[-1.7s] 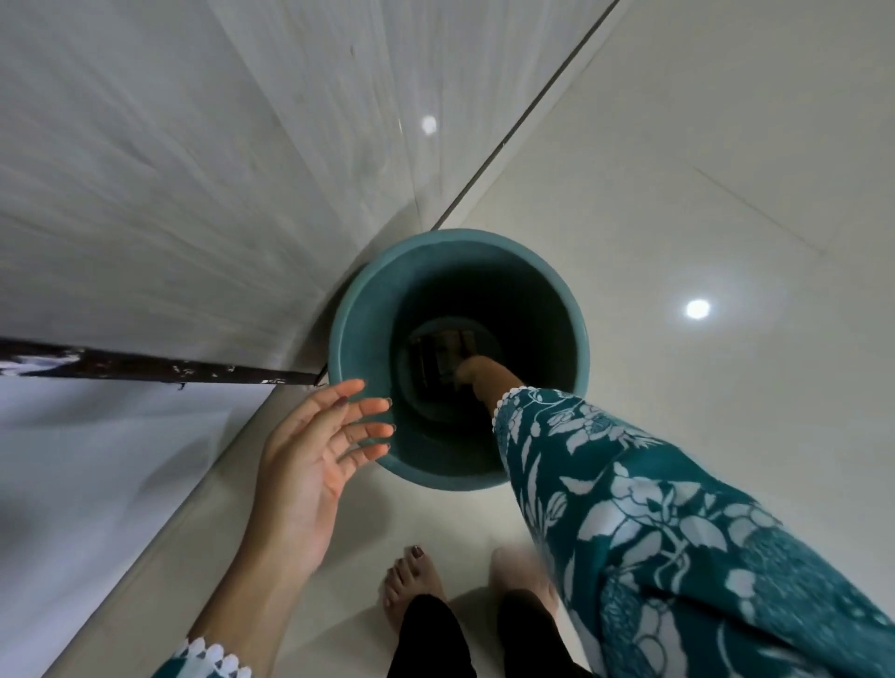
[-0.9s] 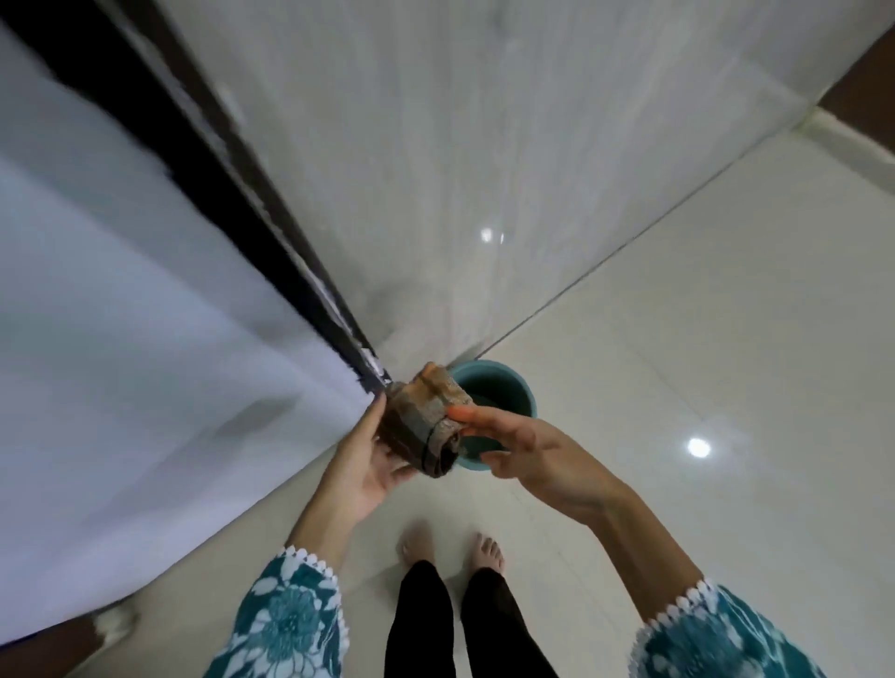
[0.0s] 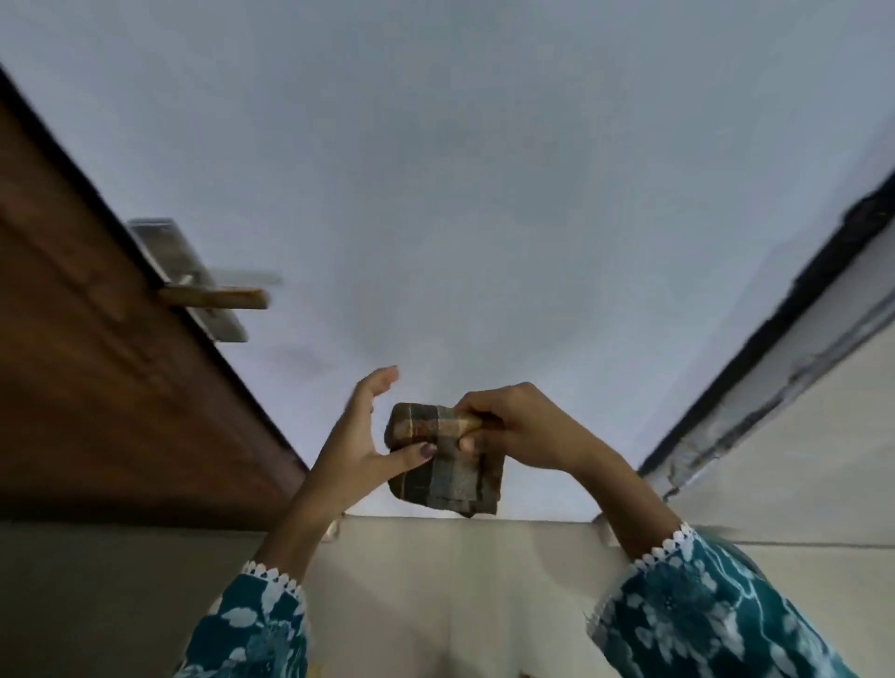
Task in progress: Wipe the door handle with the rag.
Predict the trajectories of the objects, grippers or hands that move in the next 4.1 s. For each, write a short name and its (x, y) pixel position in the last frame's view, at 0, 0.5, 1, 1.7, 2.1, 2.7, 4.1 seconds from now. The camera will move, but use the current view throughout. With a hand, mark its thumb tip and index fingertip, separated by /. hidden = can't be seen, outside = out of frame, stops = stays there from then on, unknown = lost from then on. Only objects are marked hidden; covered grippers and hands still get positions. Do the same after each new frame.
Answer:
brown plaid rag: (445, 459) (324, 388) (290, 376) (175, 269) (157, 293) (162, 290) (183, 291)
left hand: (436, 449)/(413, 384) (294, 376)/(302, 366) (288, 366)/(296, 338) (9, 287)/(2, 256) (40, 236)/outside (43, 238)/outside (35, 239)/outside
right hand: (461, 439)/(455, 428) (338, 375)/(347, 378) (279, 353)/(280, 344) (167, 289)/(169, 257) (159, 297)/(162, 288) (170, 318)/(154, 301) (205, 317)/(179, 303)

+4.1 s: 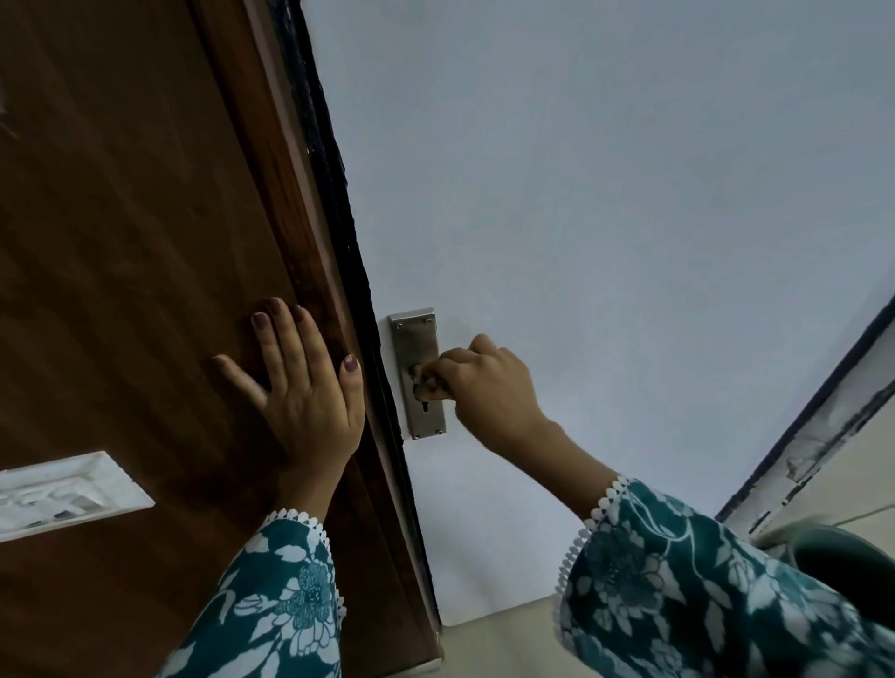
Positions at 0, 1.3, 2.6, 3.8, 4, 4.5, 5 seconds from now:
brown plaid rag: (432, 383) (544, 404) (454, 448) (411, 443) (403, 443) (515, 451) (477, 417)
left hand: (341, 350)/(290, 304) (343, 357)/(292, 311) (352, 370)/(308, 324) stops
right hand: (475, 404)/(447, 395) (542, 371)/(524, 354) (476, 415)/(457, 412) unknown

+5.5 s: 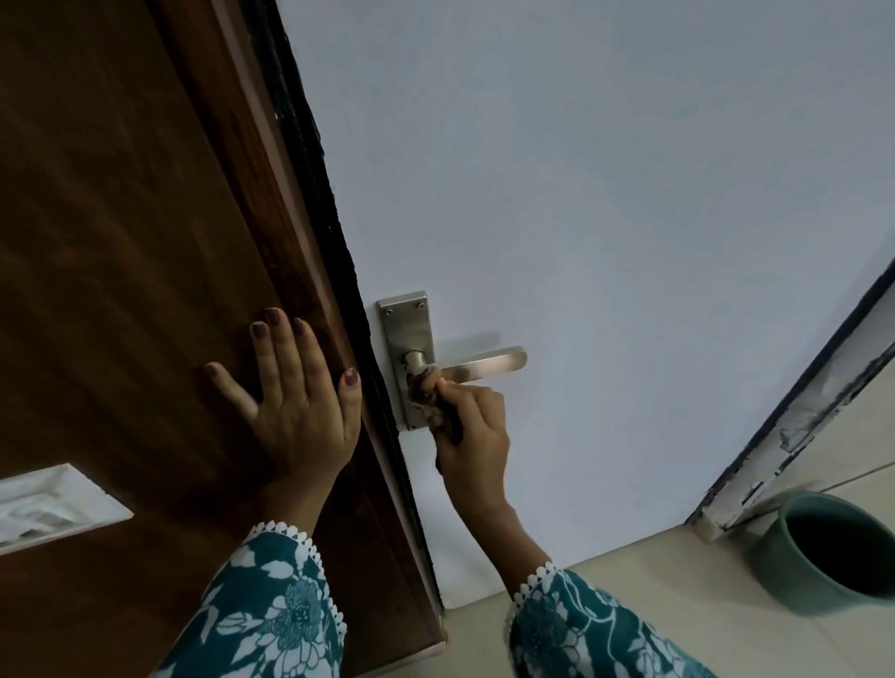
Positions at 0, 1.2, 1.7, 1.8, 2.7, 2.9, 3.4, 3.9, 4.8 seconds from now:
brown plaid rag: (434, 400) (405, 406) (472, 428) (467, 424) (437, 357) (423, 362) (461, 370) (412, 379) (485, 390)
left hand: (342, 365)/(292, 317) (344, 363)/(293, 314) (513, 463)/(460, 393) (503, 456)/(470, 402) (331, 383)/(337, 351) (304, 375)/(306, 341) (342, 336)/(287, 295) stops
right hand: (433, 409)/(437, 382) (414, 410)/(413, 377) (505, 395)/(479, 375) (500, 422)/(504, 384) (402, 421)/(423, 407) (439, 390)/(424, 353) (481, 387)/(482, 365) (414, 370)/(414, 375) (503, 372)/(491, 371)

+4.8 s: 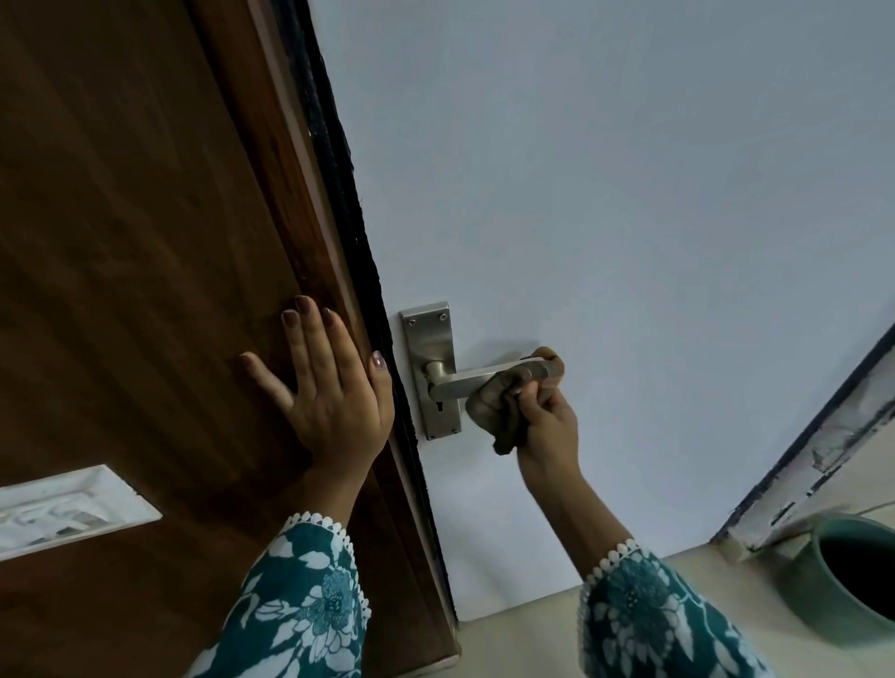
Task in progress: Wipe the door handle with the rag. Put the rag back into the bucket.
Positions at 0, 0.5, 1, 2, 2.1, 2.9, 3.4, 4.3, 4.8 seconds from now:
brown plaid rag: (506, 401) (441, 416) (464, 397) (621, 360) (648, 363) outside outside outside outside
left hand: (369, 347)/(321, 308) (371, 348)/(322, 309) (369, 354)/(323, 307) (427, 368)/(388, 311) (536, 386)/(531, 323) outside outside outside outside
right hand: (525, 384)/(512, 382) (459, 399)/(446, 399) (484, 380)/(463, 382) (636, 341)/(621, 348) (671, 350)/(642, 349) outside outside outside outside

